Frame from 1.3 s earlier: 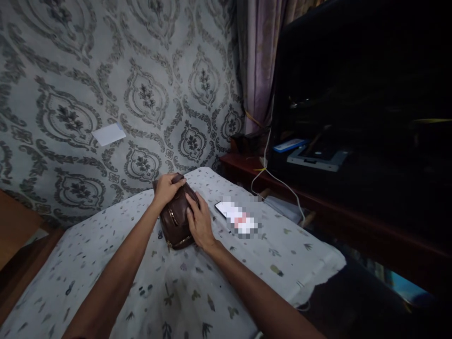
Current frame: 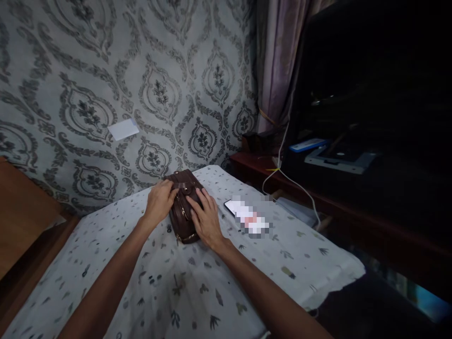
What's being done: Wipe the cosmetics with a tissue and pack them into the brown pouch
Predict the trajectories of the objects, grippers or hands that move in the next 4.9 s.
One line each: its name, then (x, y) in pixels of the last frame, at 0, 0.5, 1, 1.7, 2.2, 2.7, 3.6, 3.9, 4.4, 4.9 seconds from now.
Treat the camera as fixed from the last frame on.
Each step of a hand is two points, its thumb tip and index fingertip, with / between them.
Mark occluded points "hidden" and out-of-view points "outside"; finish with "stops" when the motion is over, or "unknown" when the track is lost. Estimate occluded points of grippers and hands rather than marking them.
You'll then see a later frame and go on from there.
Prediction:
left hand: (176, 188)/(175, 191) (194, 183)/(194, 179) (194, 182)/(193, 183) (194, 189)/(195, 185) (193, 181)/(192, 183) (195, 182)/(192, 186) (175, 189)/(172, 194) (176, 196)/(173, 201) (195, 187)/(195, 187) (198, 191)/(199, 188)
right hand: (195, 209)/(186, 197) (197, 211)/(197, 195) (199, 210)/(196, 196) (199, 205)/(204, 188) stops

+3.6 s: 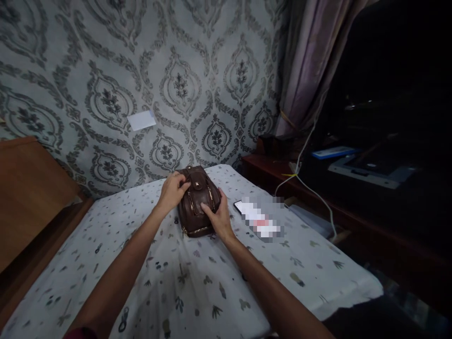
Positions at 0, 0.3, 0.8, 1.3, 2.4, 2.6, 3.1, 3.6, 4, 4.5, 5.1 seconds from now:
left hand: (188, 183)/(185, 187) (189, 190)/(186, 194) (209, 183)/(208, 183) (211, 187)/(212, 184) (190, 197)/(188, 202) (191, 202)/(191, 205) (204, 204)/(213, 196) (212, 221)/(213, 217) (211, 215)/(211, 215) (211, 189)/(209, 190) (210, 190)/(209, 194)

